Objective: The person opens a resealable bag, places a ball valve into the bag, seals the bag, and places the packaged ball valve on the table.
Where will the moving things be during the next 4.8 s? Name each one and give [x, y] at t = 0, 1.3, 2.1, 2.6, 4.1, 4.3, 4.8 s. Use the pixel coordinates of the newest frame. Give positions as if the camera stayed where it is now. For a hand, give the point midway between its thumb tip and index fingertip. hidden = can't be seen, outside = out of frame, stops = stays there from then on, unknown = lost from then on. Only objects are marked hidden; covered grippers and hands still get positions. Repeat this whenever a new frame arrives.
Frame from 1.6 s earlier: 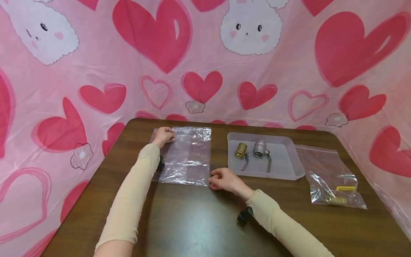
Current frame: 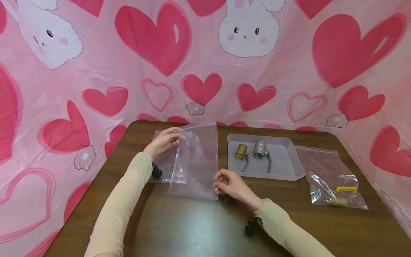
clear resealable plastic bag: [196, 161] [220, 183] [224, 191] [225, 196] [228, 206] [228, 207] [227, 211]
left hand: [180, 132] [195, 152] [199, 161] [203, 166] [212, 178] [212, 179] [214, 183]
right hand: [215, 185] [240, 205] [247, 198] [249, 186] [246, 185] [249, 188] [250, 194]

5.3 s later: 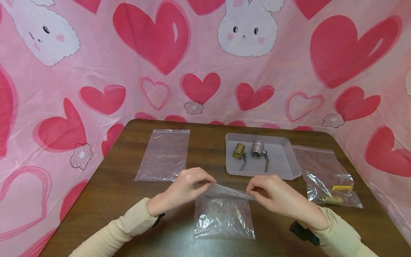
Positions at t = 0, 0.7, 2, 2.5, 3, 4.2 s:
left hand: [213, 185] [218, 191] [220, 188] [222, 184] [221, 185] [221, 187]

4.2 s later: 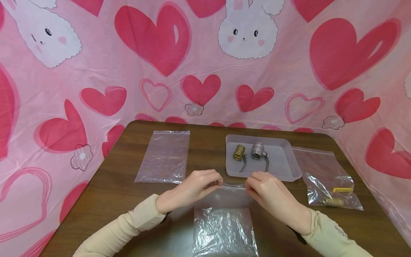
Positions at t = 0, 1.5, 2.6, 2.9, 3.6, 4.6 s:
right hand: [249, 192] [251, 192] [246, 193] [243, 192] [244, 200] [245, 199]

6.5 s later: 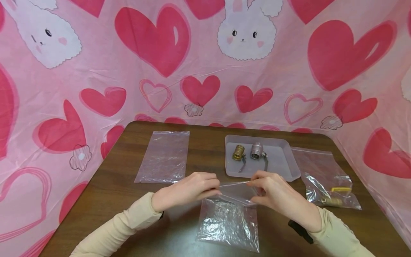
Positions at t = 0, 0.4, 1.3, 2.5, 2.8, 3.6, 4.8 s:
right hand: [248, 195] [250, 196] [245, 201] [249, 181] [256, 170] [265, 155] [265, 153]

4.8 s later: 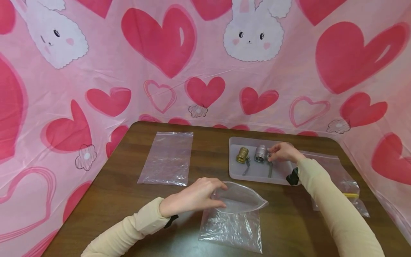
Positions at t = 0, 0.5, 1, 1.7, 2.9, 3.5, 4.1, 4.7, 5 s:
silver ball valve with lever handle: [261, 153] [261, 153] [261, 154] [258, 153] [258, 143] [247, 149] [236, 167] [231, 187] [230, 191]
right hand: [270, 156] [270, 160] [269, 159] [266, 155] [269, 148] [260, 154] [249, 172] [244, 190] [242, 193]

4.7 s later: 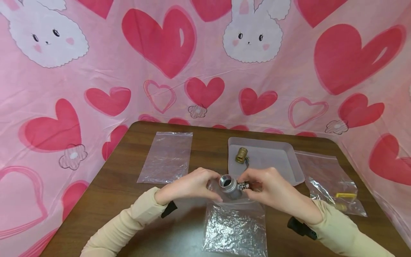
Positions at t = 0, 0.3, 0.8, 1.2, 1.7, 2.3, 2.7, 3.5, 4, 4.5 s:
clear resealable plastic bag: [235, 218] [238, 216] [242, 218] [242, 221] [241, 221] [243, 221] [244, 219] [243, 219] [240, 216] [234, 202]
silver ball valve with lever handle: [231, 187] [229, 190] [227, 195] [227, 204] [226, 214] [228, 218] [228, 218] [228, 218] [224, 220] [218, 215]
left hand: [224, 194] [223, 192] [224, 192] [224, 189] [224, 189] [229, 192] [229, 196] [223, 195] [223, 188] [218, 179]
right hand: [243, 190] [241, 192] [238, 198] [236, 206] [233, 210] [235, 208] [243, 202] [264, 204] [269, 194] [270, 182]

